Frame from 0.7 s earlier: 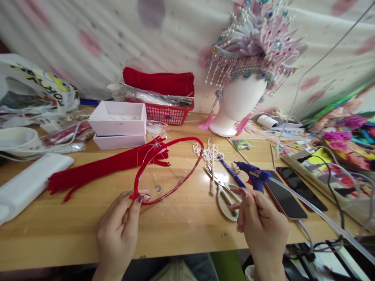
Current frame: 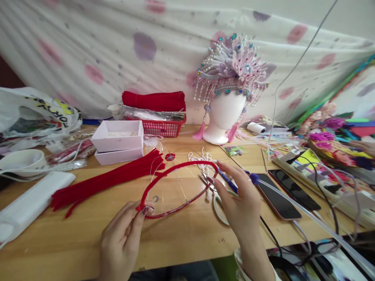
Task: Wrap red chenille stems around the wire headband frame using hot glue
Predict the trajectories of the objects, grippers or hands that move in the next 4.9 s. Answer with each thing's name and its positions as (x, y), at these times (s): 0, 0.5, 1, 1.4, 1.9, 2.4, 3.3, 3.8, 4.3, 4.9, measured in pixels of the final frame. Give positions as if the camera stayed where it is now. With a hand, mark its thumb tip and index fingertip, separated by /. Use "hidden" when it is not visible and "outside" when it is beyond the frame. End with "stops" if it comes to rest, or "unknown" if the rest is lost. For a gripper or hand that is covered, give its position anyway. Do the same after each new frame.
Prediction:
wire headband frame with red chenille rim: (178, 186) (185, 197) (187, 199) (181, 193) (169, 186) (171, 187) (162, 178) (159, 176) (167, 176) (155, 172)
left hand: (141, 211)/(147, 208) (146, 200)/(150, 200) (149, 203)/(152, 201) (142, 198)/(148, 200) (129, 199)/(136, 199) (133, 193)/(139, 192) (121, 186)/(123, 186) (121, 185)/(124, 185) (129, 187)/(128, 186) (122, 183)/(122, 183)
right hand: (216, 177)/(216, 165) (219, 175)/(213, 176) (198, 171)/(193, 169) (254, 147)/(239, 160) (208, 151)/(195, 154) (213, 146)/(207, 156) (197, 156)/(195, 161) (228, 147)/(223, 153) (204, 156)/(205, 160) (239, 147)/(235, 161)

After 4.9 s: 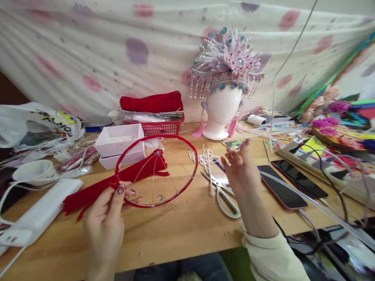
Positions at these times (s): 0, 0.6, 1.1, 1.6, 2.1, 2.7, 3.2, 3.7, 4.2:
wire headband frame with red chenille rim: (156, 172) (155, 167) (160, 164) (184, 158) (186, 161) (188, 160) (185, 161) (178, 170) (177, 173)
left hand: (126, 185)/(126, 184) (123, 183)/(126, 185) (129, 185)/(131, 187) (147, 193)/(151, 194) (151, 194)/(152, 195) (160, 200)/(155, 193) (166, 201)/(158, 189) (170, 203)/(157, 188) (173, 201)/(162, 191)
right hand: (236, 140)/(234, 155) (216, 154)/(221, 142) (211, 175)/(207, 208) (206, 186)/(197, 190) (208, 186)/(201, 191) (207, 183)/(202, 190) (205, 183)/(200, 189) (207, 183)/(199, 193) (207, 186)/(201, 201)

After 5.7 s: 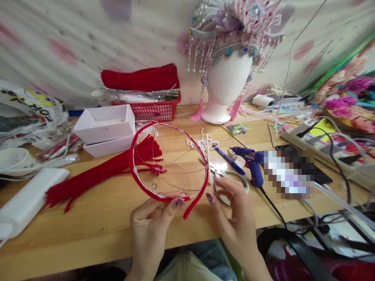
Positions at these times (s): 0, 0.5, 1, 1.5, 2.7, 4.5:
wire headband frame with red chenille rim: (169, 164) (186, 173) (178, 185) (174, 152) (191, 168) (188, 168)
blue hot glue gun: (251, 161) (251, 161) (251, 161) (251, 161) (265, 168) hidden
left hand: (183, 198)/(175, 193) (135, 175)/(125, 168) (166, 139)/(165, 139) (174, 122)/(176, 123) (190, 122)/(190, 130) (190, 119)/(193, 119)
right hand: (213, 195)/(212, 186) (228, 136)/(223, 128) (191, 146)/(186, 147) (230, 169)/(226, 172) (280, 151)/(259, 157) unknown

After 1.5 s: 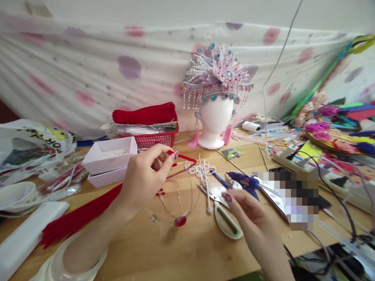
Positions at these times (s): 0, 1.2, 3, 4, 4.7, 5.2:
wire headband frame with red chenille rim: (173, 183) (188, 199) (185, 200) (188, 202) stops
blue hot glue gun: (246, 183) (254, 196) hidden (250, 170) (258, 178) (268, 189)
left hand: (172, 157)/(174, 158) (186, 156)/(186, 162) (185, 155)/(187, 155) (186, 154)/(188, 153) (186, 156)/(187, 156) (186, 156)/(187, 158)
right hand: (224, 197)/(222, 200) (262, 180)/(247, 185) unknown

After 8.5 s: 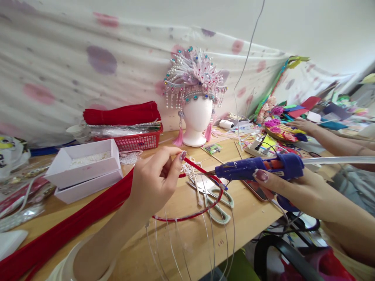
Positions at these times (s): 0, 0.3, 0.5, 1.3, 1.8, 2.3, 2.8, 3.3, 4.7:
wire headband frame with red chenille rim: (187, 205) (188, 206) (187, 205) (188, 201) (189, 202) (190, 203) (188, 202) (188, 201) (200, 207)
blue hot glue gun: (265, 172) (266, 178) (265, 185) (238, 172) (244, 170) (245, 177) (226, 165) (225, 171) (223, 165)
left hand: (180, 156)/(182, 159) (181, 156)/(184, 159) (179, 154)/(182, 155) (178, 154)/(180, 157) (178, 154)/(179, 158) (176, 155)/(177, 156) (175, 155)/(177, 156) (176, 154)/(177, 158) (180, 175)/(187, 179)
right hand: (248, 177)/(249, 178) (247, 187)/(251, 192) (247, 199)/(255, 201) (230, 173)/(234, 183) (240, 197)/(235, 185) (244, 192)/(252, 205) (232, 178)/(235, 182) (236, 191)/(239, 194) (223, 180)/(219, 186)

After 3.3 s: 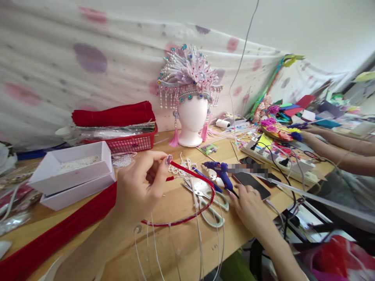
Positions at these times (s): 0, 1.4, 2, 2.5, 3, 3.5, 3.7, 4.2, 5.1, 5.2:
wire headband frame with red chenille rim: (178, 209) (191, 214) (184, 210) (180, 207) (176, 206) (178, 203) (179, 203) (179, 203) (170, 213) (167, 204)
left hand: (166, 160)/(168, 163) (170, 181)/(177, 186) (166, 180)/(167, 186) (159, 173)/(171, 166) (157, 173)/(166, 169) (159, 171)/(167, 165) (160, 170)/(169, 165) (158, 171)/(168, 169) (161, 212)/(160, 207) (165, 216)/(164, 210)
right hand: (231, 193)/(234, 196) (216, 185)/(212, 191) (210, 178)/(207, 187) (202, 172)/(202, 180) (197, 169)/(199, 177) (197, 168)/(200, 176) (197, 168)/(199, 176) (197, 168)/(198, 177) (198, 180)/(193, 175) (197, 177)/(192, 169)

